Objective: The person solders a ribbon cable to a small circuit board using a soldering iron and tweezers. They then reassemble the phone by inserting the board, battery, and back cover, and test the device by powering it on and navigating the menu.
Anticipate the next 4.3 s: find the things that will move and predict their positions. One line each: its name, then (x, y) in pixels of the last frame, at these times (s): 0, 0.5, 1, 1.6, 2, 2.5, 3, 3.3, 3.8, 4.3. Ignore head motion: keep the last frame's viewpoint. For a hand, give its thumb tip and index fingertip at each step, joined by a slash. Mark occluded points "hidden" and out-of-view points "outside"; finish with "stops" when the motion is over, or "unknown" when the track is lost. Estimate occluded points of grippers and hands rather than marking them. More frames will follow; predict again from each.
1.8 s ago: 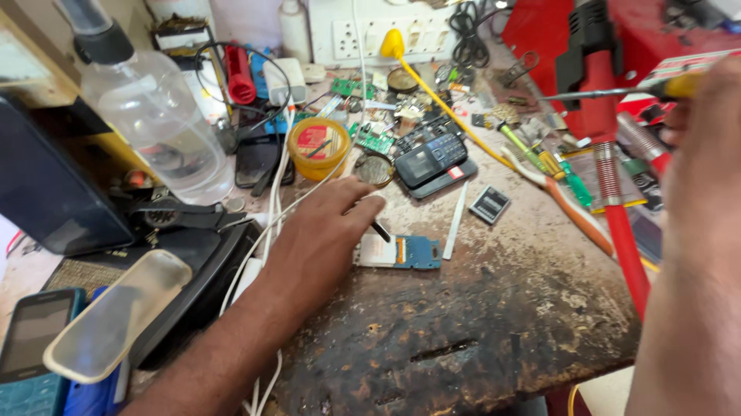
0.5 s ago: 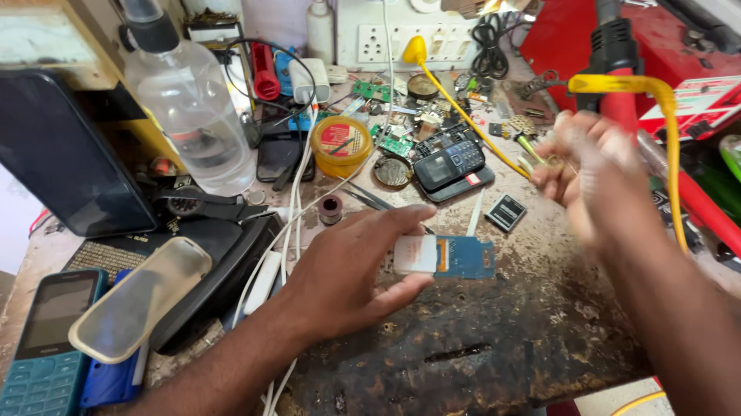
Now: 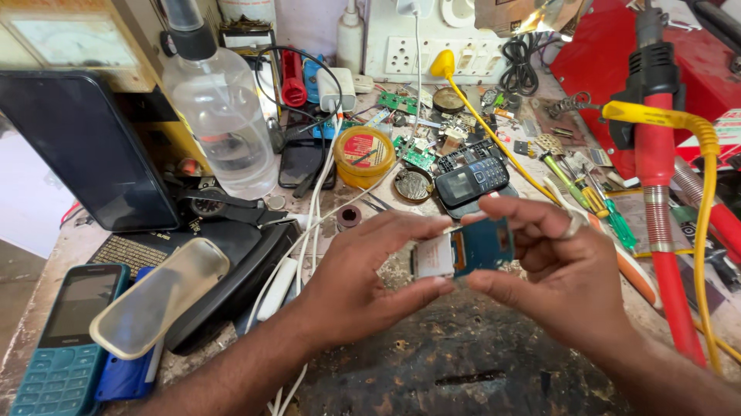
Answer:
blue circuit board with display: (461, 250) (462, 272) (487, 278) (486, 276) (483, 276) stops
left hand: (444, 290)/(444, 226) (436, 302)/(455, 236) (450, 304)/(463, 280) (447, 300)/(458, 285) (449, 298)/(457, 283) (448, 297)/(455, 283) (450, 299)/(460, 279) (450, 298)/(459, 276) (445, 298)/(453, 282) (445, 296)/(451, 283)
right hand: (478, 282)/(485, 210) (471, 313)/(506, 251) (477, 312)/(534, 259) (478, 311)/(536, 261) (471, 310)/(532, 262) (467, 311)/(528, 264) (466, 312)/(524, 264) stops

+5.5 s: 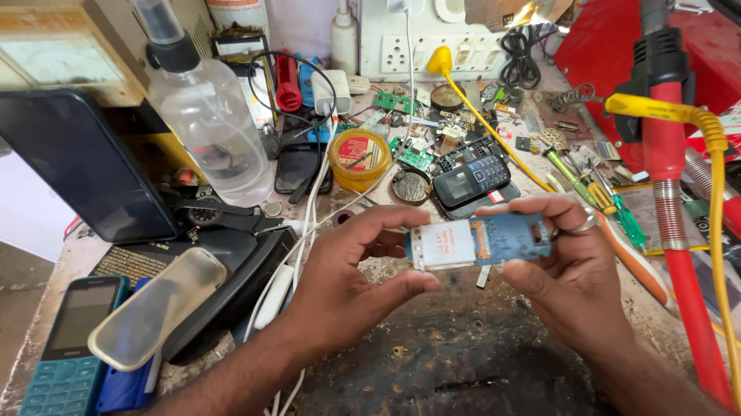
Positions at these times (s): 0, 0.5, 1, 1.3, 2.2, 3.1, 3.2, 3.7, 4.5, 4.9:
blue circuit board with display: (478, 242) (427, 242) (430, 244) (435, 246) (443, 268) (447, 271) (457, 276) (468, 279) (454, 267) (449, 273)
left hand: (435, 285)/(426, 216) (436, 272)/(424, 200) (432, 269)/(427, 204) (413, 255)/(415, 223) (432, 268)/(439, 249) (442, 278)/(440, 260) (448, 280)/(445, 260) (455, 290)/(453, 270) (440, 275)/(446, 264) (441, 277)/(447, 272)
right hand: (504, 263)/(513, 206) (455, 283)/(430, 242) (450, 275)/(430, 244) (476, 244)/(461, 218) (475, 269)/(468, 242) (479, 302)/(476, 272) (476, 304)/(473, 273) (478, 297)/(478, 272) (503, 250)/(485, 237) (485, 252)/(469, 244)

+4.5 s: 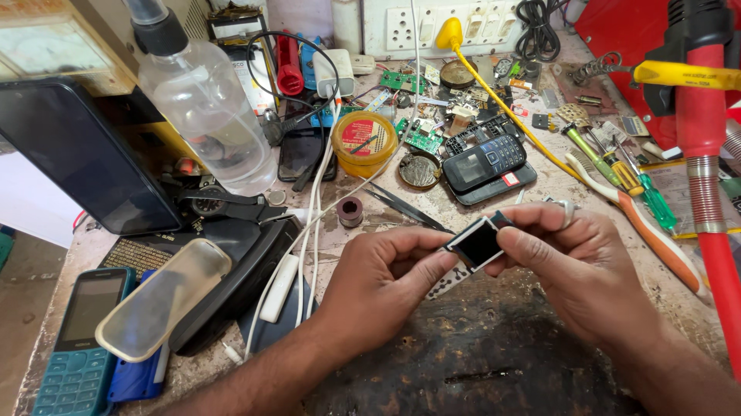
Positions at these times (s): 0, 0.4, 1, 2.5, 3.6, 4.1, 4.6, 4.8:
blue circuit board with display: (468, 253) (462, 259) (454, 255) (449, 260) (461, 242) (482, 277) (478, 276) (474, 274)
black phone front housing with keypad: (484, 162) (484, 162) (484, 162) (484, 162) (462, 287) (477, 285) (471, 282) (469, 279)
left hand: (452, 262)/(459, 250) (454, 264)/(460, 258) (455, 267)/(459, 238) (470, 288)/(463, 251) (469, 280)/(462, 206) (448, 325)/(438, 205) (447, 315)/(447, 200) (459, 289)/(446, 214)
right hand: (519, 234)/(500, 221) (500, 236)/(484, 229) (512, 210)/(491, 207) (523, 154)/(521, 125) (503, 308)/(503, 254) (519, 307)/(508, 249) (508, 312)/(496, 254) (505, 312)/(499, 256)

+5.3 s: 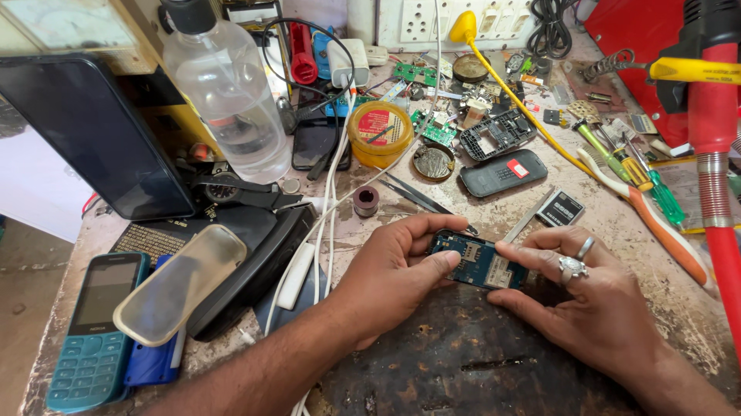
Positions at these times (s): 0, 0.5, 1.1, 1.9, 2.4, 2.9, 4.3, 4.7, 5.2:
blue circuit board with display: (478, 261) (486, 263) (492, 272) (488, 251) (470, 236) (465, 244) (471, 241) stops
black phone front housing with keypad: (477, 263) (486, 253) (493, 265) (488, 251) (470, 236) (463, 244) (471, 241) stops
black phone rear inner frame: (498, 135) (498, 135) (498, 135) (498, 135) (498, 135) (498, 135) (482, 147) (497, 166) (519, 194)
left hand: (455, 258)/(467, 229) (463, 262)/(473, 220) (473, 272)/(483, 245) (459, 251)/(461, 219) (446, 239)/(438, 222) (447, 252)/(446, 223) (449, 251)/(458, 216) (445, 252)/(460, 213) (438, 256)/(454, 208)
right hand: (499, 300)/(501, 244) (519, 285)/(510, 234) (520, 286)/(505, 259) (506, 273)/(489, 255) (546, 248)/(511, 233) (518, 262)/(497, 233) (481, 155)/(477, 132) (493, 145)/(501, 130) (589, 186)/(575, 158)

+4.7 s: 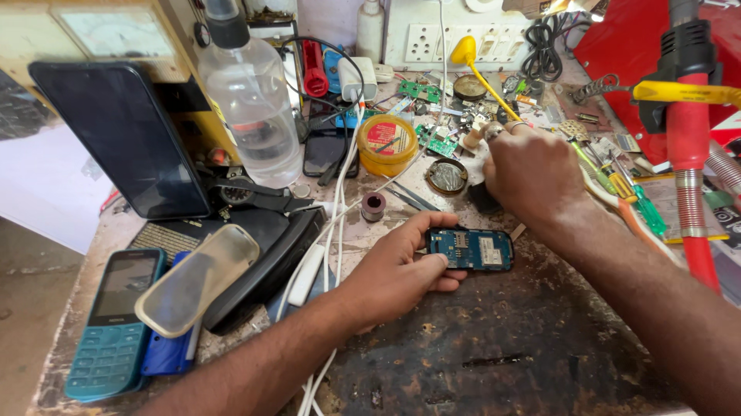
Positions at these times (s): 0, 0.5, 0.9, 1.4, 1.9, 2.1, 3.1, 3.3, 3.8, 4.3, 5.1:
blue circuit board with display: (469, 250) (467, 245) (484, 242) hidden hidden hidden hidden hidden hidden hidden hidden
black phone front housing with keypad: (469, 250) (467, 246) (467, 262) (471, 249) (476, 235) (475, 243) (480, 272) (479, 274) (474, 265) (493, 282) (498, 272)
black phone rear inner frame: (494, 179) (516, 204) (468, 242) (467, 246) (478, 244) (478, 248) (483, 273) (482, 274) (478, 267) (501, 280) (507, 271)
left hand: (443, 261)/(458, 224) (437, 264)/(452, 219) (441, 256)/(448, 221) (447, 256)/(450, 228) (454, 260)/(465, 233) (455, 260)/(467, 236) (477, 290)/(475, 262) (479, 291)/(475, 267) (474, 285)/(467, 231) (487, 300)/(492, 255) (484, 289)/(491, 252)
right hand: (489, 160)/(496, 146) (580, 200)/(567, 174) (518, 241)/(503, 218) (500, 278)/(501, 223) (527, 254)/(516, 226) (526, 261)/(515, 231) (511, 290)/(504, 256) (510, 290)/(502, 260) (511, 279)/(498, 249) (499, 297)/(510, 253) (506, 285)/(511, 257)

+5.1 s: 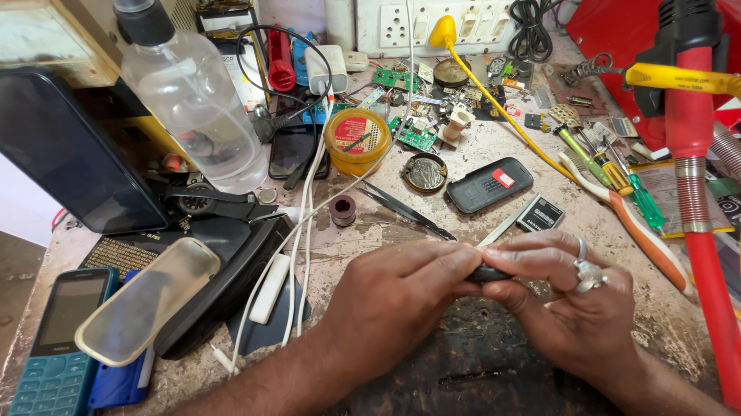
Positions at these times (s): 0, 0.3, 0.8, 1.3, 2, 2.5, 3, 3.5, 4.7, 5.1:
black phone front housing with keypad: (484, 272) (473, 246) (473, 258) (472, 264) hidden hidden hidden hidden hidden hidden
black phone rear inner frame: (486, 277) (473, 251) (473, 263) (475, 270) (421, 251) (413, 248) (437, 262) (436, 268) (428, 266) (381, 157)
black back cover with red sticker: (490, 185) (490, 185) (490, 185) (490, 185) (490, 185) (490, 185) (490, 185) (490, 185) (506, 148) (512, 154)
light green screwdriver: (581, 155) (581, 155) (581, 155) (581, 155) (581, 155) (581, 155) (581, 155) (587, 122) (553, 126) (559, 133)
thin white strip: (504, 226) (504, 226) (504, 226) (504, 226) (504, 226) (490, 239) (513, 247) stops
left hand: (469, 291)/(475, 252) (450, 272)/(447, 234) (465, 288)/(458, 235) (472, 292)/(476, 248) (424, 236)/(432, 220) (432, 273)/(405, 212) (451, 294)/(445, 221) (453, 300)/(446, 242) (412, 302)/(406, 242) (382, 206)/(357, 167)
right hand: (495, 284)/(499, 255) (509, 266)/(497, 235) (498, 269)/(496, 244) (486, 273)/(478, 238) (494, 252)/(486, 234) (500, 243)/(489, 227) (616, 179)/(615, 161) (594, 144)/(588, 116) (539, 132)/(545, 129) (539, 143)/(535, 140)

